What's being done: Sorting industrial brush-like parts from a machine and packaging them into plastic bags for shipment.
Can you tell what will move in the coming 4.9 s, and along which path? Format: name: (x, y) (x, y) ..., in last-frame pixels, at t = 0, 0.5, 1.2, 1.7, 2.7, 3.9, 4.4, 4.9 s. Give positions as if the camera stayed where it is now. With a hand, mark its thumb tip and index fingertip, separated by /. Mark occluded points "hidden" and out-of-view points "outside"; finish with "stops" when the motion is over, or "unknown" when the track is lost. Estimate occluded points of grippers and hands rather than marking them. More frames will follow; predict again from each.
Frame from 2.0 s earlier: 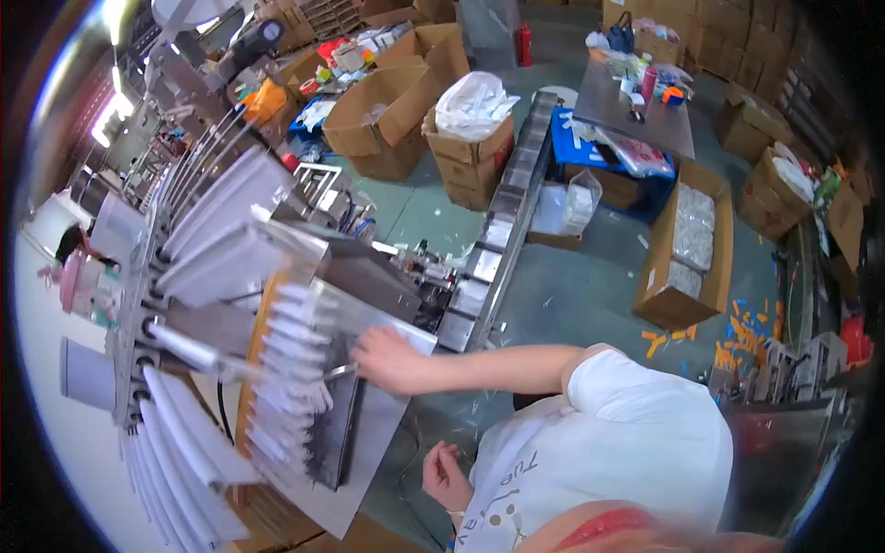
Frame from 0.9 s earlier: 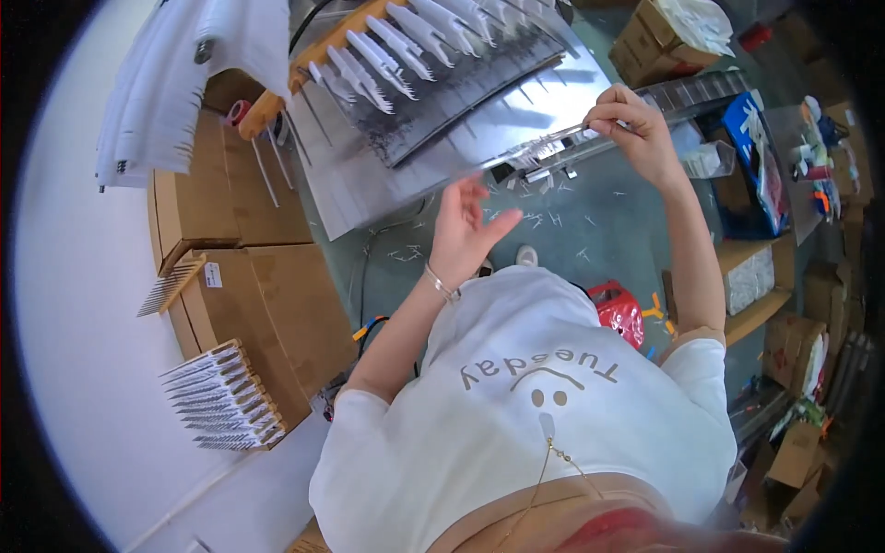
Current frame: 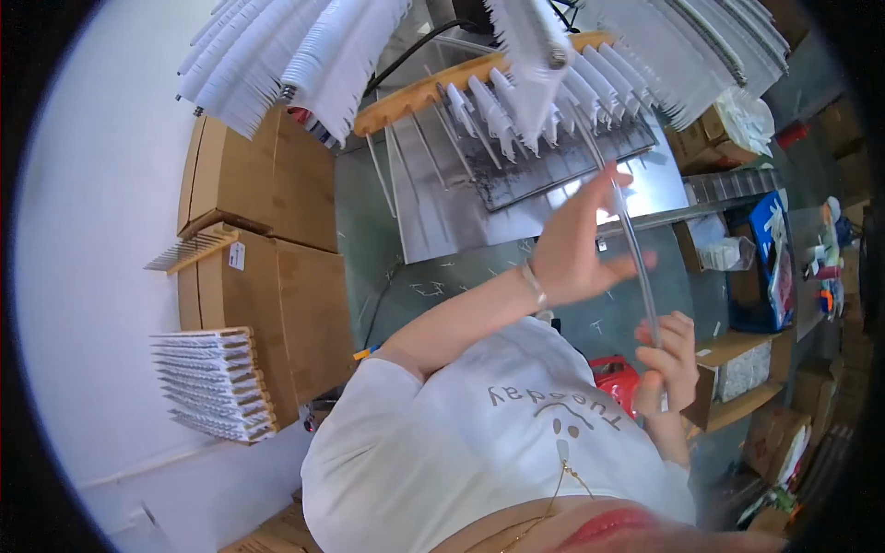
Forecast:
long metal rod: (631, 242) (552, 242) (543, 240) (582, 241) (589, 186) (622, 291) (641, 370) (690, 356)
bunch of white brush-like parts: hidden (515, 111) (516, 138) (548, 149) (572, 171) (612, 302) (641, 365) (686, 355)
left hand: (634, 231)/(610, 165) (466, 119)/(477, 107) (486, 162)/(494, 154) (470, 98)/(482, 85) (512, 115)/(506, 92) (591, 182)/(592, 198) (697, 282)/(695, 297) (743, 293)/(744, 307)
right hand: (631, 378)/(639, 347) (592, 383)/(574, 357) (571, 339)/(560, 322) (630, 383)/(610, 365) (630, 266)/(620, 264) (620, 436)/(621, 424) (589, 452)/(598, 442) (749, 290)/(734, 287)

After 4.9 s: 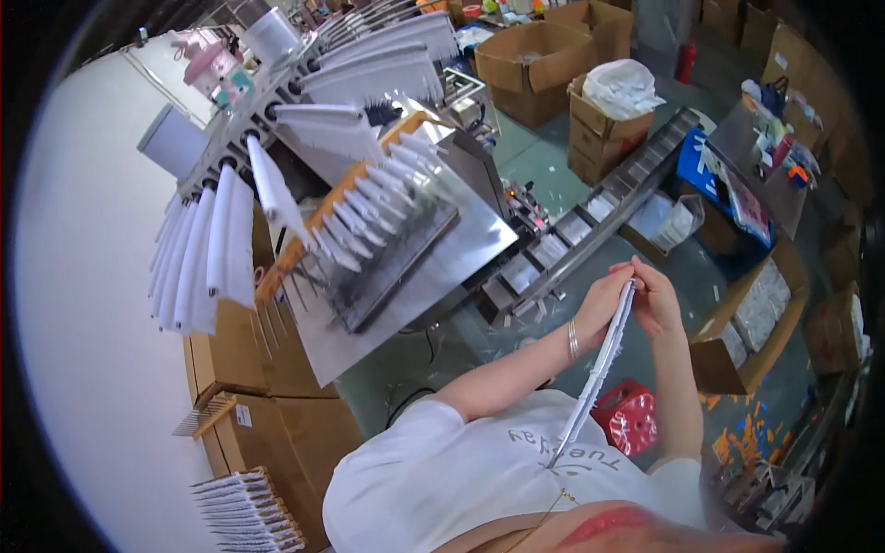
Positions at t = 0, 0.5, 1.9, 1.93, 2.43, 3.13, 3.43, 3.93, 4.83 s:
long metal rod: (604, 362) (618, 228) (547, 15) (546, 12) outside outside outside outside outside
bunch of white brush-like parts: (607, 362) (617, 219) (554, 14) (553, 11) outside outside outside outside outside
left hand: (628, 269)/(640, 280) (580, 313)/(579, 313) (490, 37)/(473, 36) (490, 32)/(473, 30) (444, 5)/outside (431, 13)/(407, 7) outside outside (408, 12)/(400, 12)
right hand: (638, 260)/(621, 269) (635, 161)/(630, 170) (608, 4)/(597, 2) (609, 4)/(598, 1) outside outside outside outside outside

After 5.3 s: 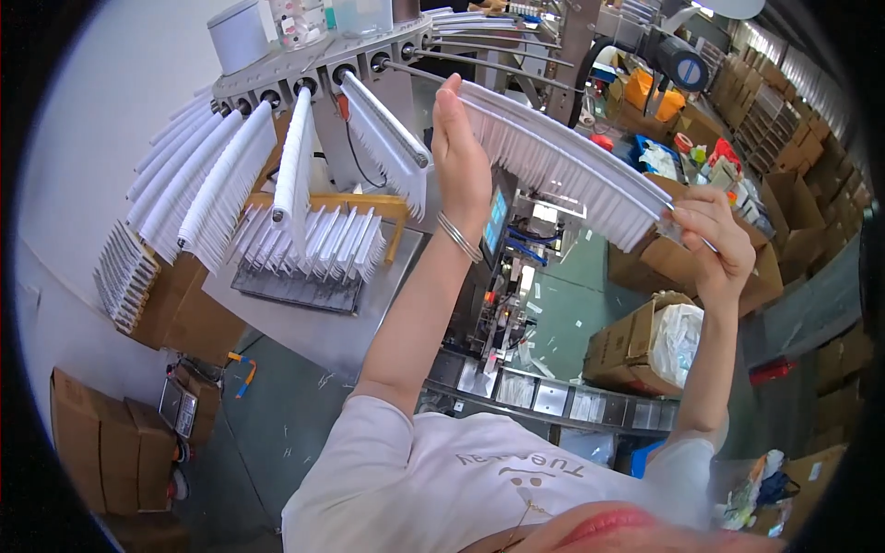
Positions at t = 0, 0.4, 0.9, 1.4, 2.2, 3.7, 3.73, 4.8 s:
long metal rod: (588, 147) (500, 98) (499, 108) (597, 171) (636, 213) (638, 228) (645, 247) (432, 415)
bunch of white brush-like parts: (556, 163) (461, 111) (465, 116) (453, 112) stops
left hand: (442, 97)/(459, 80) (459, 169)/(435, 143) (503, 224)/(497, 195) (511, 175)/(491, 161) (511, 151)/(498, 156) (589, 223)/(577, 221) (598, 251)/(587, 243) (461, 328)/(466, 314)
right hand: (680, 238)/(677, 214) (573, 151)/(564, 135) (556, 162)/(558, 144) (683, 261)/(675, 235) (692, 317)/(697, 290) (737, 330)/(717, 315) (736, 330)/(717, 318) (462, 486)/(453, 463)

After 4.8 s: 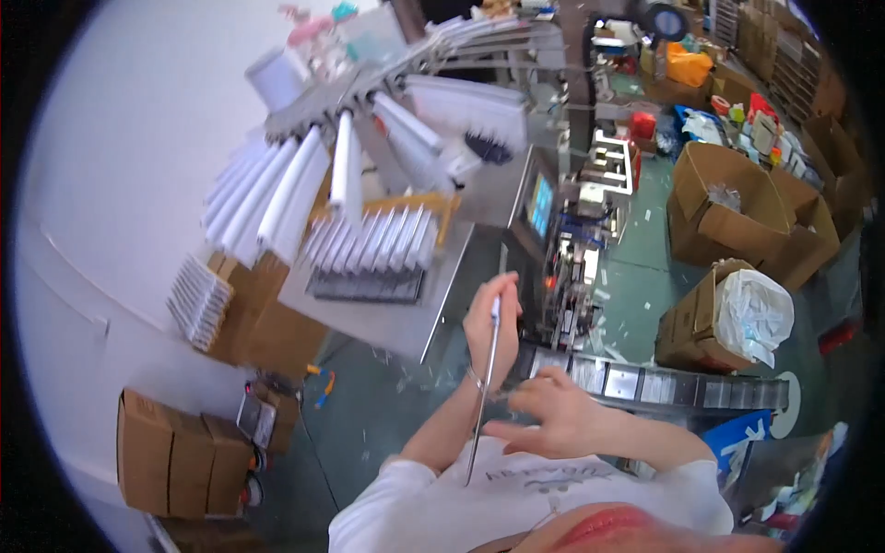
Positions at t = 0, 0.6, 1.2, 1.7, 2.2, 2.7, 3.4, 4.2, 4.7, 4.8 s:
long metal rod: (487, 373) (312, 372) (293, 296) (288, 291) (281, 320) (283, 319) (294, 304) (306, 325) (311, 281) (313, 284)
bunch of white brush-like parts: hidden (349, 233) (349, 233) (348, 228) (340, 241) (335, 257) (370, 250) (319, 338) (337, 272) (337, 277)
left hand: (510, 289)/(513, 278) (320, 360)/(275, 331) (334, 231)/(339, 210) (328, 233)/(339, 228) (322, 262)/(336, 256) (320, 276)/(329, 264) (347, 215)/(359, 214) (326, 290)/(337, 292) (344, 231)/(357, 219) (346, 233)/(357, 224)
right hand: (512, 440)/(501, 412) (317, 425)/(326, 403) (283, 372)/(302, 354) (243, 360)/(269, 354) (237, 374)/(261, 370) (235, 381)/(258, 375) (250, 371)/(275, 367) (260, 378)/(285, 375) (297, 326)/(304, 327) (297, 334)/(304, 336)

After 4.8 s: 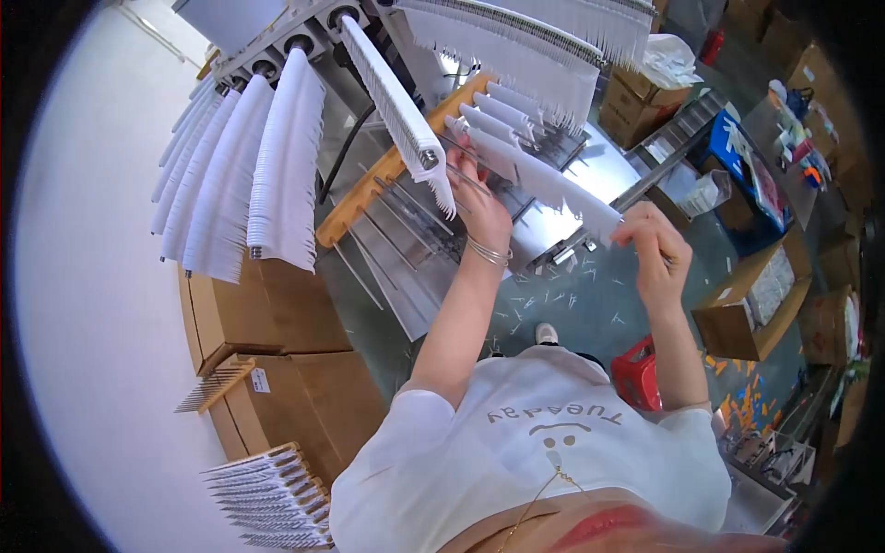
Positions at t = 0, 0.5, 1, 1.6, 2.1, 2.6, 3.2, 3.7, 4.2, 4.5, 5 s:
long metal rod: (567, 180) (634, 246) (566, 320) (637, 314) (718, 287) (720, 196) (692, 99) (666, 35) outside outside outside
bunch of white brush-like parts: (539, 180) (625, 256) (559, 325) (639, 312) (720, 286) (722, 193) (690, 100) (673, 36) (661, 5) outside outside
left hand: (468, 152)/(465, 139) (535, 188)/(544, 193) (581, 222)/(592, 233) (653, 217)/(664, 226) (731, 202)/(741, 220) (712, 132)/(704, 135) (725, 142)/(722, 144) (665, 69)/(661, 66) (624, 11)/(612, 4) outside outside
right hand: (636, 230)/(621, 242) (726, 334)/(702, 328) (551, 443)/(541, 432) (664, 204)/(645, 218) (733, 202)/(723, 208) (718, 128)/(714, 134) (663, 62)/(664, 69) (674, 6)/(669, 8) outside outside outside

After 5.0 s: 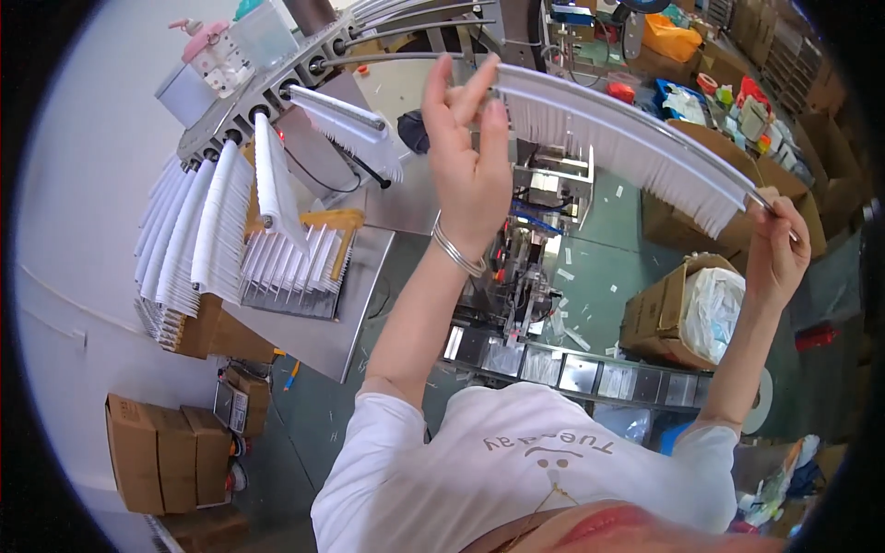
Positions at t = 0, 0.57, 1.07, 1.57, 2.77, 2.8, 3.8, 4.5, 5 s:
long metal rod: (646, 119) (582, 68) (492, 53) (410, 53) (606, 104) (608, 105) (505, 350) (263, 424) (240, 356)
bunch of white brush-like parts: (622, 138) (566, 97) (471, 78) (406, 78) (399, 74) (399, 74) (399, 74) hidden hidden
left hand: (494, 107)/(448, 62) (455, 81)/(413, 42) (496, 170)/(445, 123) unknown
right hand: (780, 227)/(774, 200) (719, 145)/(710, 126) (613, 90)/(603, 77) (514, 66)/(500, 57) (747, 197)/(718, 172) (747, 197)/(718, 173) (585, 276)/(573, 259) (311, 499)/(296, 476) (269, 435)/(272, 411)

